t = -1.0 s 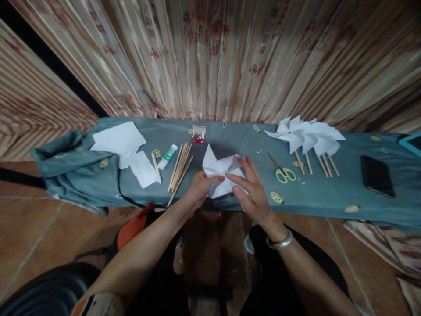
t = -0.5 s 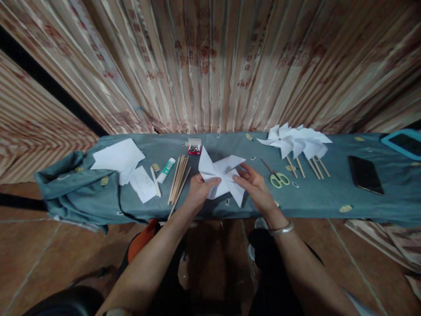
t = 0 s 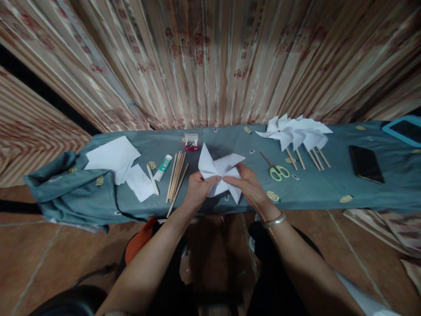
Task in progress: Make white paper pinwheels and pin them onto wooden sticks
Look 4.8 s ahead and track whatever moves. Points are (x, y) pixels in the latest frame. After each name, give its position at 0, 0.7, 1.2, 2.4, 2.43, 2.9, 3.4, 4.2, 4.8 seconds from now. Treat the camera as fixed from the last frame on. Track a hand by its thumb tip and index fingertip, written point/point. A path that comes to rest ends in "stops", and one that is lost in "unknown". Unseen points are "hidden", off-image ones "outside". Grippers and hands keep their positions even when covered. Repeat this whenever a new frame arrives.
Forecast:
white paper pinwheel: (220, 175) (221, 178) (220, 180) (150, 143) (147, 144) (137, 143) (140, 142) (165, 145) (198, 155)
left hand: (222, 178)/(217, 175) (222, 180)/(219, 176) (221, 182)/(217, 177) (155, 146)/(149, 148) (152, 146)/(147, 147) (141, 144)/(136, 143) (145, 144)/(139, 142) (168, 146)/(163, 144) (200, 155)/(194, 150)
right hand: (222, 177)/(225, 164) (222, 180)/(225, 167) (220, 182)/(224, 169) (198, 144)/(194, 146) (197, 143)/(193, 144) (190, 145)/(190, 144) (191, 143)/(190, 144) (217, 161)/(217, 164) (222, 172)/(218, 167)

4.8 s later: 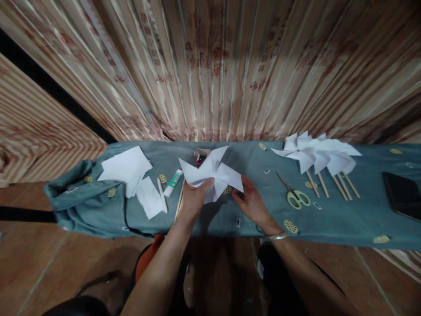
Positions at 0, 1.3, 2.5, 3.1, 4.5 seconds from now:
white paper pinwheel: (212, 176) (233, 192) (229, 195) (230, 195) (234, 196)
left hand: (214, 177)/(207, 170) (234, 194)/(232, 189) (235, 201)/(231, 192) (233, 197)/(229, 184) (234, 198)/(230, 194)
right hand: (235, 191)/(230, 185) (240, 198)/(238, 199) (235, 202)/(236, 203) (244, 195)/(240, 185) (235, 199)/(236, 199)

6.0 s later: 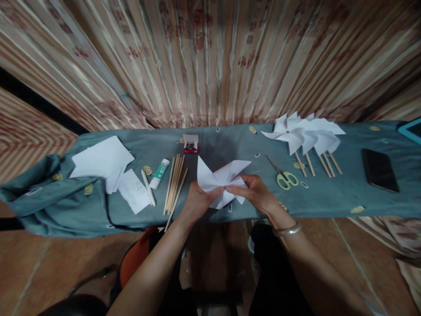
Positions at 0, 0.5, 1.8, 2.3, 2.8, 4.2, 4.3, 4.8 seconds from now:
white paper pinwheel: (223, 184) (217, 180) (232, 161) (232, 157) (233, 160) (226, 196) (228, 196) (235, 198)
wooden stick: (177, 199) (177, 199) (177, 199) (177, 199) (176, 199) (202, 187) (204, 187) (206, 186)
small metal thumbtack: (225, 188) (218, 184) (234, 162) (234, 158) (234, 161) hidden hidden hidden
left hand: (225, 189)/(222, 184) (218, 184)/(217, 179) (191, 156)/(196, 150) (185, 152)/(191, 149) (185, 178)/(184, 181) (223, 181)/(219, 182) (223, 182)/(220, 184) (224, 182)/(225, 182)
right hand: (226, 189)/(227, 189) (217, 184)/(218, 184) (235, 161)/(235, 162) (233, 158)/(235, 159) (235, 161)/(236, 162) (238, 190)/(226, 190) (240, 193)/(229, 190) (242, 197)/(236, 188)

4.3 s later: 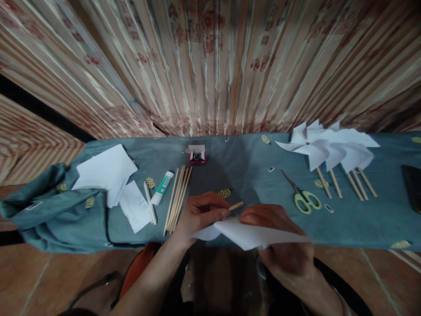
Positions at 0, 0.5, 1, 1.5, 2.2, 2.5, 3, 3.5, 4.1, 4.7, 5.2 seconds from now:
white paper pinwheel: (239, 233) (248, 236) (248, 232) (247, 231) (247, 229) (243, 228) (237, 219) (247, 218) (238, 241) (236, 233) (236, 236)
wooden stick: (210, 219) (211, 219) (213, 217) (211, 215) (212, 213) (212, 215) hidden hidden (230, 303) (241, 291) (237, 294)
left hand: (233, 213)/(229, 213) (234, 214)/(235, 211) (235, 213)/(238, 211) (233, 210)/(236, 208) (234, 209)/(238, 207) (234, 211)/(237, 209) (236, 217)/(234, 217) (242, 228)/(238, 226) (248, 265)/(239, 261) (241, 248)/(237, 252) (249, 290)/(249, 276)
right hand: (255, 230)/(241, 225) (257, 234)/(250, 222) (256, 228)/(248, 219) (256, 225)/(249, 217) (255, 224)/(247, 213) (259, 220)/(247, 214) (250, 218)/(247, 218) (253, 214)/(248, 212) (244, 239)/(245, 237) (239, 230)/(233, 225) (241, 230)/(237, 226)

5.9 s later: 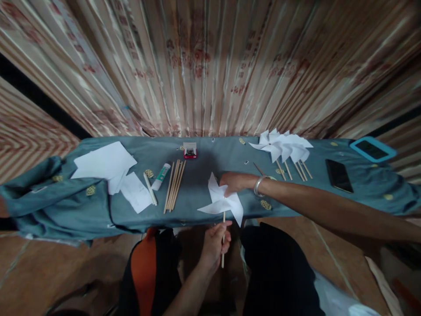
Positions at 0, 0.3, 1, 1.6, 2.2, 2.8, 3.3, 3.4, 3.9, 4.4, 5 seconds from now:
white paper pinwheel: (224, 199) (224, 199) (224, 200) (228, 171) (230, 155) (241, 154) (233, 149) (231, 149) (229, 151) (229, 151) (233, 154)
wooden stick: (224, 233) (225, 233) (224, 233) (223, 207) (227, 186) (234, 184) (228, 180) (227, 180) (224, 181) (224, 182) (227, 184)
small metal thumbtack: hidden hidden hidden (228, 171) (230, 155) (241, 155) (231, 150) (230, 150) (228, 151) (228, 151) (233, 154)
left hand: (229, 222)/(232, 223) (229, 221)/(233, 223) (230, 222)/(233, 223) (231, 198)/(233, 200) (234, 180)/(234, 184) (238, 184)/(234, 185) (233, 186)/(228, 183) (231, 186)/(226, 183) (228, 189)/(223, 185) (228, 189)/(224, 184) (230, 191)/(226, 188)
right hand: (228, 196)/(224, 195) (227, 196)/(221, 192) (227, 198)/(224, 193) (257, 154)/(257, 148) (240, 171)/(234, 170) (234, 176)/(236, 174) (245, 165)/(241, 163) (249, 165)/(245, 164) (242, 171)/(242, 174) (230, 176)/(228, 180) (260, 162)/(257, 164)

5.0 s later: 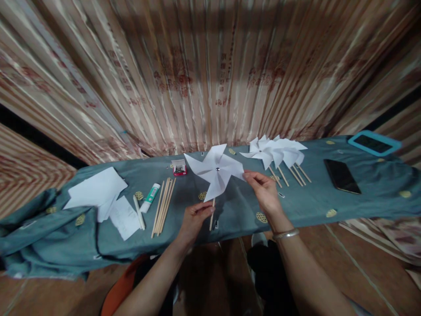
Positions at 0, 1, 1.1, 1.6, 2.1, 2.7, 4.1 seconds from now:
right hand: (243, 174)/(243, 176) (216, 194)/(222, 199) (215, 194)/(220, 199) (234, 180)/(235, 191) (243, 176)/(243, 177) (235, 179)/(236, 180) (222, 190)/(224, 194)

